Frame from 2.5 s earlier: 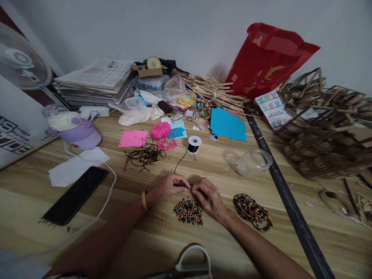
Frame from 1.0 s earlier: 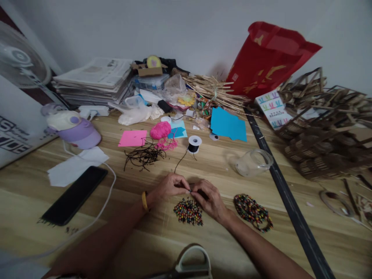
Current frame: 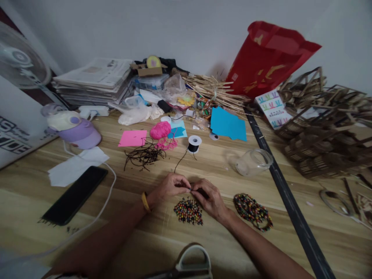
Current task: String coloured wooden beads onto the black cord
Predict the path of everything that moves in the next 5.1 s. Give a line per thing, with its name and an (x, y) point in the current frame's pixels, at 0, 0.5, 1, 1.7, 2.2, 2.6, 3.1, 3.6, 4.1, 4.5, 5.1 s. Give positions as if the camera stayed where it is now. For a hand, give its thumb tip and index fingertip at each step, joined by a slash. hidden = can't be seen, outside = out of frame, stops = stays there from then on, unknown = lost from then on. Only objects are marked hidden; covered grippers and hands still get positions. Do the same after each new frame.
black cord: (176, 170) (175, 170) (175, 171) (174, 171) (174, 172) (174, 171) (176, 179) (177, 178) (177, 178) (175, 173) (176, 169)
left hand: (191, 193)/(190, 190) (192, 190)/(189, 190) (192, 189)/(190, 190) (191, 188)/(191, 189) (192, 189)/(191, 190) (189, 190)/(191, 189) (177, 202)/(180, 206) (178, 205)/(178, 208) (177, 204)/(178, 207) (182, 194)/(184, 195) (189, 190)/(188, 187)
right hand: (193, 192)/(193, 192) (193, 192)/(190, 190) (192, 193)/(190, 189) (194, 191)/(192, 190) (194, 192)/(192, 191) (198, 188)/(196, 190) (201, 184)/(200, 187) (199, 185)/(199, 187) (199, 185)/(198, 186) (198, 186)/(197, 188) (195, 190)/(193, 191)

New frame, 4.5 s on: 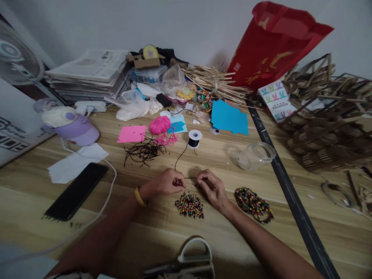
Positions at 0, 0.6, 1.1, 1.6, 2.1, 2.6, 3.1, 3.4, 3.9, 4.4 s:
left hand: (183, 189)/(185, 190) (189, 184)/(189, 182) stops
right hand: (199, 181)/(198, 183) (196, 184)/(194, 185) (196, 186)/(194, 188) stops

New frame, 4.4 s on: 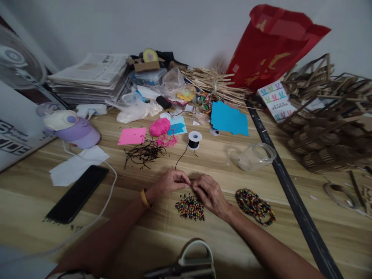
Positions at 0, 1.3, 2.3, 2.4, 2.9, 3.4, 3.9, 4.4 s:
black cord: (176, 167) (176, 168) (193, 184) (193, 183) (191, 182) (177, 165) (176, 168) (176, 169)
small wooden bead: (191, 184) (192, 187) (188, 175) (188, 175) (191, 179) (192, 180) hidden hidden
left hand: (191, 189)/(189, 186) (192, 187)/(190, 187) (189, 177)/(187, 174) (190, 178)/(187, 175) (192, 181)/(190, 178) (192, 181)/(190, 179) (191, 184)/(191, 187) (190, 187)/(189, 189)
right hand: (195, 189)/(193, 191) (193, 190)/(191, 188) (221, 170)/(217, 171) (222, 169)/(218, 171) (193, 191)/(195, 183) (195, 187)/(192, 186) stops

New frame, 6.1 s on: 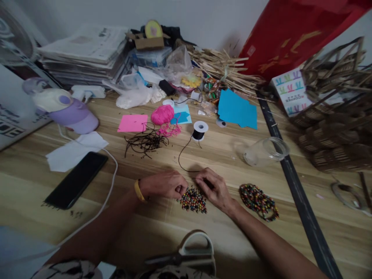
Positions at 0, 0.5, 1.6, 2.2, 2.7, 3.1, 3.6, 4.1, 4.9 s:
black cord: (181, 167) (181, 167) (182, 155) stops
left hand: (177, 195)/(178, 199) (179, 193)/(182, 200) (193, 176)/(191, 174) (193, 175)/(192, 173) (193, 176)/(192, 174) stops
right hand: (198, 181)/(196, 183) (198, 181)/(196, 183) (199, 172)/(199, 176) (199, 176)/(197, 180) stops

